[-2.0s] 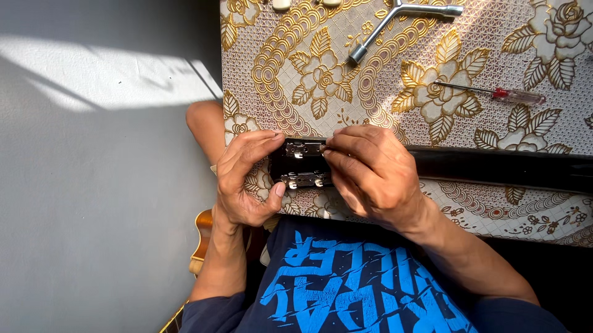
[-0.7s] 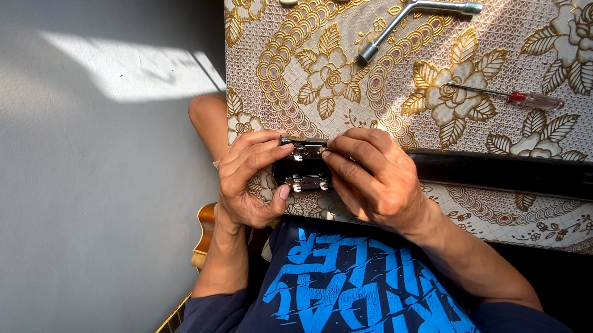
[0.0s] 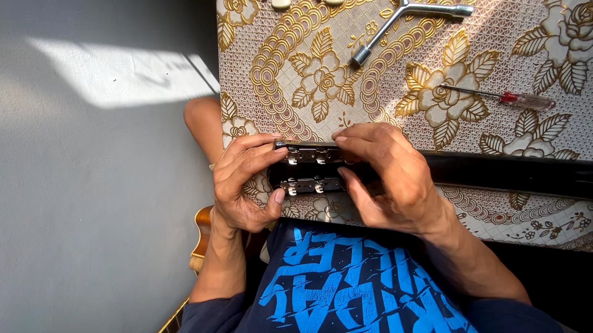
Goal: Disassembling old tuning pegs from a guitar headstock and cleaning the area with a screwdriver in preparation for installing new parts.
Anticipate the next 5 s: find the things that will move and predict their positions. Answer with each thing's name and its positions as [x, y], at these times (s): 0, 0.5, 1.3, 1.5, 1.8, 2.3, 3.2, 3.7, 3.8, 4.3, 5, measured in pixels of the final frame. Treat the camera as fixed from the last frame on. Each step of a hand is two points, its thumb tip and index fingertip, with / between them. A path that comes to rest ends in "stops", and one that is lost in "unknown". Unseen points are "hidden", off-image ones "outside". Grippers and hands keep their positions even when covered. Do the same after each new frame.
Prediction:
black guitar: [447, 169] [477, 163] [486, 157] [485, 157] [480, 160] [467, 164] [484, 186] [525, 234] [538, 240] [569, 252] [458, 251]
metal tuner mounting plate: [320, 155] [322, 154] [321, 154] [321, 154] [322, 155] [322, 155] [325, 156] [371, 117] [384, 115] [389, 117] [389, 117]
left hand: [282, 187]/[282, 152] [283, 184]/[283, 150] [286, 183]/[284, 151] [285, 184]/[284, 151] [284, 184]/[284, 151] [282, 185]/[284, 151] [281, 191]/[286, 158] [283, 199]/[280, 151] [282, 201]/[277, 152] [278, 199]/[269, 152] [231, 206]/[211, 161]
right hand: [342, 167]/[343, 142] [366, 159]/[369, 151] [366, 158]/[371, 150] [366, 157]/[370, 151] [365, 159]/[368, 151] [363, 160]/[368, 152] [368, 178]/[374, 166] [402, 140]/[403, 130] [411, 132]/[414, 123] [531, 106]/[557, 85] outside

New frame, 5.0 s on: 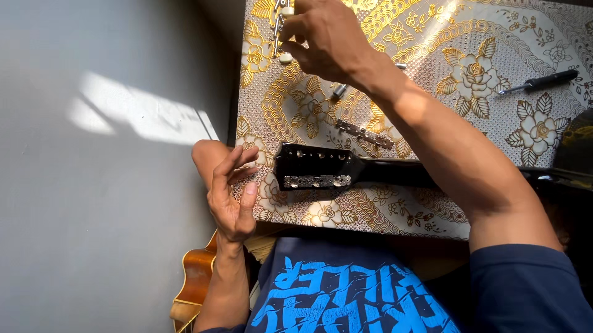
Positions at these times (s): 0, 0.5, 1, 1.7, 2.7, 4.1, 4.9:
screwdriver with clear red handle: [441, 121] [441, 121] [441, 121] [441, 121] [408, 227] [393, 213] [394, 215]
tiny metal screw: hidden hidden hidden hidden [339, 227] [334, 215] [333, 217]
left hand: [251, 185]/[239, 150] [233, 188]/[219, 160] [263, 231]/[263, 227] [350, 240]/[352, 237] [333, 230]/[330, 226] [333, 214]/[329, 214] [332, 216]/[329, 216]
right hand: [285, 45]/[286, 45] [287, 39]/[288, 48] [294, 108]/[295, 110] [409, 171]/[415, 164] [411, 231]/[411, 224] [408, 223]/[392, 219] [393, 217]/[393, 213]

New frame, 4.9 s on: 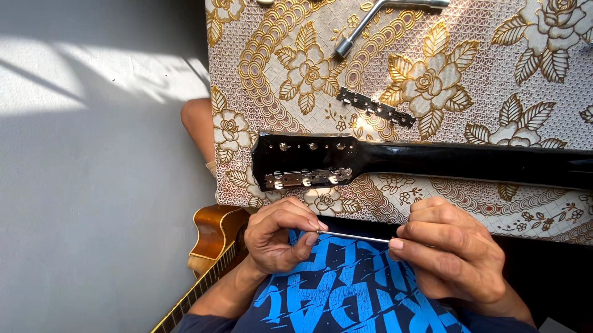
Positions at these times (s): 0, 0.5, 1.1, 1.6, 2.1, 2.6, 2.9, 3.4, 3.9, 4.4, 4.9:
black guitar: [445, 161] [445, 161] [460, 165] [460, 167] [460, 168] [461, 170] [473, 172] [482, 177] [455, 173] stops
screwdriver with clear red handle: [394, 242] [379, 237] [321, 221] [291, 223] [289, 225] [258, 238] [246, 244] [258, 240] [399, 217] [480, 163] [491, 172]
tiny metal screw: [319, 231] [303, 233] [258, 200] [246, 201] [246, 203] [238, 211] [231, 209] [234, 210] hidden hidden hidden
left hand: [317, 233]/[316, 228] [303, 244]/[303, 224] [268, 188]/[262, 165] [268, 188]/[262, 167] [267, 189]/[263, 168] [267, 189]/[263, 165] [265, 190]/[263, 168] [266, 189]/[263, 173] [244, 189]/[248, 159] outside outside
right hand: [392, 244]/[392, 241] [388, 238]/[385, 227] [324, 225]/[327, 214] [296, 230]/[300, 214] [295, 231]/[298, 217] [278, 253]/[281, 233] [242, 270]/[304, 256] [248, 256]/[324, 251] [409, 224]/[440, 218] [459, 174]/[497, 168] [471, 178]/[505, 174]

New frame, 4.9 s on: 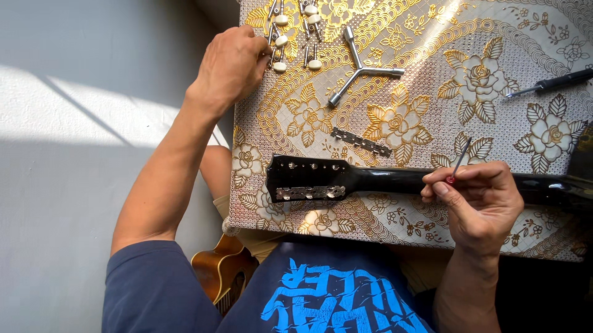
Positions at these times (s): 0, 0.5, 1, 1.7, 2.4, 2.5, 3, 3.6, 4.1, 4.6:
screwdriver with clear red handle: [451, 178] [465, 173] [431, 140] [383, 231] [385, 263] [382, 262] [433, 277] [402, 242] [389, 216] [396, 210]
tiny metal screw: hidden hidden hidden [315, 200] [332, 229] [334, 227] [367, 243] [364, 220] [355, 197] [358, 194]
left hand: [265, 55]/[265, 54] [267, 55]/[258, 56] [258, 85]/[264, 80] [315, 202]/[307, 178] [333, 234]/[325, 216] [332, 230]/[330, 215] [364, 245]/[365, 238] [367, 217]/[365, 211] [358, 192]/[354, 191] [359, 204]/[357, 189]
right hand: [438, 184]/[461, 178] [452, 180]/[473, 176] [436, 156]/[438, 135] [389, 243]/[388, 228] [387, 266]/[393, 265] [386, 264]/[389, 265] [442, 288]/[445, 283] [401, 254]/[404, 246] [389, 226]/[391, 220] [399, 218]/[401, 207]

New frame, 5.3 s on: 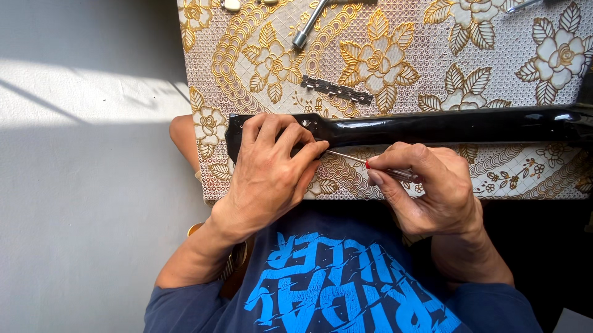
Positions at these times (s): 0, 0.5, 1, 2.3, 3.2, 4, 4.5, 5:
screwdriver with clear red handle: [367, 164] [360, 166] [356, 163] [347, 163] [333, 164] [346, 159] [443, 70] [436, 70]
tiny metal screw: [327, 150] [325, 153] [323, 151] [317, 151] [311, 155] [315, 154] hidden hidden
left hand: [317, 155]/[325, 143] [313, 162]/[321, 145] [315, 155]/[320, 144] [310, 155]/[310, 148] [308, 154]/[303, 150] [310, 157]/[304, 153] [299, 159]/[301, 138] [257, 163]/[250, 148]
right hand: [370, 171]/[374, 161] [364, 171]/[366, 164] [360, 169]/[361, 162] [354, 172]/[354, 169] [338, 163]/[330, 151] [335, 165]/[380, 168] [441, 75]/[456, 65] [428, 75]/[444, 62]

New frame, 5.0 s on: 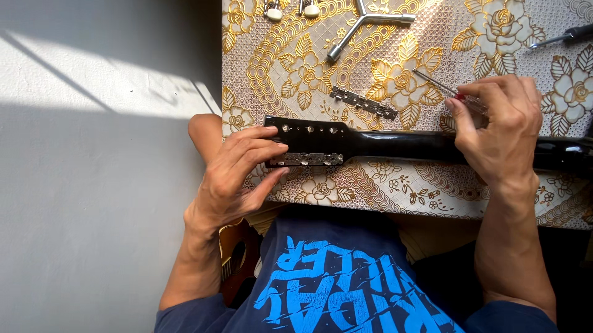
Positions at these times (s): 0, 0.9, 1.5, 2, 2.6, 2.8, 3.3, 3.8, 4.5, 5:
black guitar: [435, 146] [435, 146] [454, 153] [450, 154] [448, 155] [448, 154] [446, 155] [445, 154] [442, 153] [434, 155]
left hand: [286, 166]/[283, 151] [270, 7]/[264, 13] [258, 22]/[259, 23] [252, 144]/[254, 135] [264, 162]/[276, 162] [269, 160]/[276, 154] [266, 165]/[273, 168] [260, 174]/[262, 151] [272, 169]/[266, 154] [269, 169]/[265, 159]
right hand: [449, 100]/[466, 90] [391, 124]/[397, 116] [366, 165]/[367, 131] [373, 164]/[376, 129] [369, 164]/[370, 131] [368, 164]/[369, 131] [369, 165]/[370, 131] [368, 163]/[369, 131] [360, 162]/[361, 133] [317, 179]/[294, 165]

